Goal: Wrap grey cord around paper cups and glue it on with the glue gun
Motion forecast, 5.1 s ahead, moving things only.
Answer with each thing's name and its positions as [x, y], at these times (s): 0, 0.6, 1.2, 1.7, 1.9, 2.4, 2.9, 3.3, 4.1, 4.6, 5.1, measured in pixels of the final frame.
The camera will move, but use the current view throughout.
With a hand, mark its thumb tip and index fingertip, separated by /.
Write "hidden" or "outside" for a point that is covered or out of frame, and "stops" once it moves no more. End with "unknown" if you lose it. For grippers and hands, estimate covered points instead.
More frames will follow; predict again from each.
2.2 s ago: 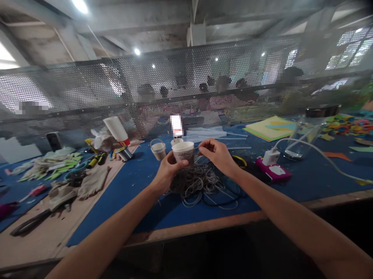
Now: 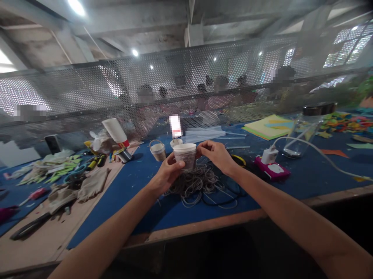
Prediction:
blue hot glue gun: hidden [223, 153] [223, 153] [223, 153] [223, 153] [223, 153] [223, 153] [223, 153] [220, 151] [219, 150] [213, 134]
left hand: [186, 163]/[188, 149] [183, 158]/[186, 150] [188, 161]/[185, 149] [185, 158]/[183, 148] [185, 159]/[183, 149] [184, 158]/[182, 149] [185, 159]/[183, 149] [188, 161]/[183, 150] [186, 159]/[182, 150] [185, 158]/[181, 152] [182, 156]/[181, 150]
right hand: [195, 148]/[197, 151] [191, 155]/[191, 152] [186, 165]/[193, 153] [194, 153]/[194, 151] [194, 154]/[193, 155] [196, 152]/[195, 154] [191, 157]/[192, 158] [189, 157]/[195, 160] [203, 143]/[207, 149] [220, 151]/[227, 149] [217, 138]/[220, 139]

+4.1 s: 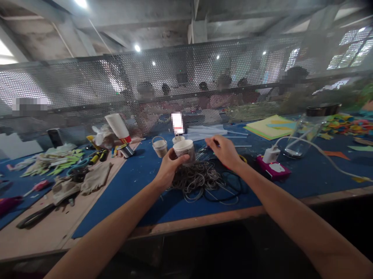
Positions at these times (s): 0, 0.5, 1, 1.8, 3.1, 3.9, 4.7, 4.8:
cord-wrapped white paper cup: [185, 151] [184, 151] [182, 150] [178, 148] stops
blue hot glue gun: [222, 149] [221, 148] [216, 132] [205, 136] [203, 144] stops
left hand: [189, 155]/[185, 147] [188, 155]/[184, 149] [185, 152]/[184, 146] [180, 149]/[179, 143] stops
right hand: [206, 140]/[209, 146] [222, 149]/[228, 148] [220, 136]/[222, 137] [202, 145]/[206, 149] [201, 150]/[203, 150] [202, 150]/[202, 147] [203, 150]/[203, 144] [203, 150]/[203, 144]

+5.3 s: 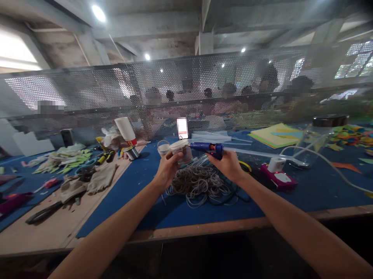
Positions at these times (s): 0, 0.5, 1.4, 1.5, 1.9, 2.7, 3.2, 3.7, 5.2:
blue hot glue gun: [210, 148] [210, 148] [210, 148] [210, 147] [211, 147] [211, 147] [211, 146] [217, 140] [217, 157]
left hand: [183, 153]/[183, 147] [183, 153]/[182, 147] [182, 153]/[183, 146] [182, 153]/[183, 145] [180, 152]/[183, 143] [179, 152]/[182, 143] [178, 151]/[183, 144] [175, 150]/[181, 145] [183, 155]/[186, 149]
right hand: [208, 155]/[208, 149] [208, 154]/[208, 149] [209, 153]/[209, 149] [209, 153]/[209, 149] [209, 153]/[209, 149] [209, 153]/[209, 150] [209, 152]/[209, 151] [211, 147]/[217, 157] [221, 154]/[227, 156]

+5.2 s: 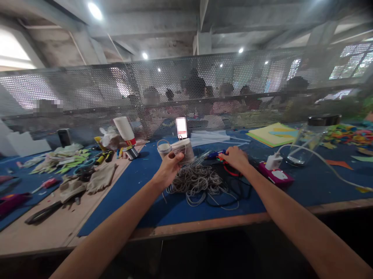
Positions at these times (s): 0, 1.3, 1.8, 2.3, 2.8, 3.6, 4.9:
cord-wrapped white paper cup: [184, 150] [188, 155] stops
left hand: [183, 153]/[185, 148] [194, 160]/[189, 151] [194, 160]/[192, 151] [194, 161]/[193, 150] stops
right hand: [220, 152]/[225, 154] [204, 153]/[203, 151] [205, 151]/[205, 152] [204, 151]/[204, 152] [204, 151]/[204, 152] [204, 152]/[203, 153] [197, 156]/[204, 154]

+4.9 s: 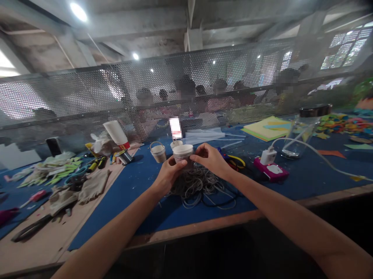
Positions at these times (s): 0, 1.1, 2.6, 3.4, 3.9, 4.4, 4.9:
left hand: [187, 161]/[188, 153] [188, 162]/[186, 153] [186, 159]/[186, 152] [183, 157]/[186, 153] [184, 157]/[186, 153] [183, 158]/[183, 154] [181, 156]/[180, 155]
right hand: [190, 156]/[197, 154] [194, 153]/[199, 154] [189, 157]/[194, 155] [189, 157]/[193, 154] [189, 158]/[193, 153] [191, 155]/[192, 151] [191, 155]/[187, 153]

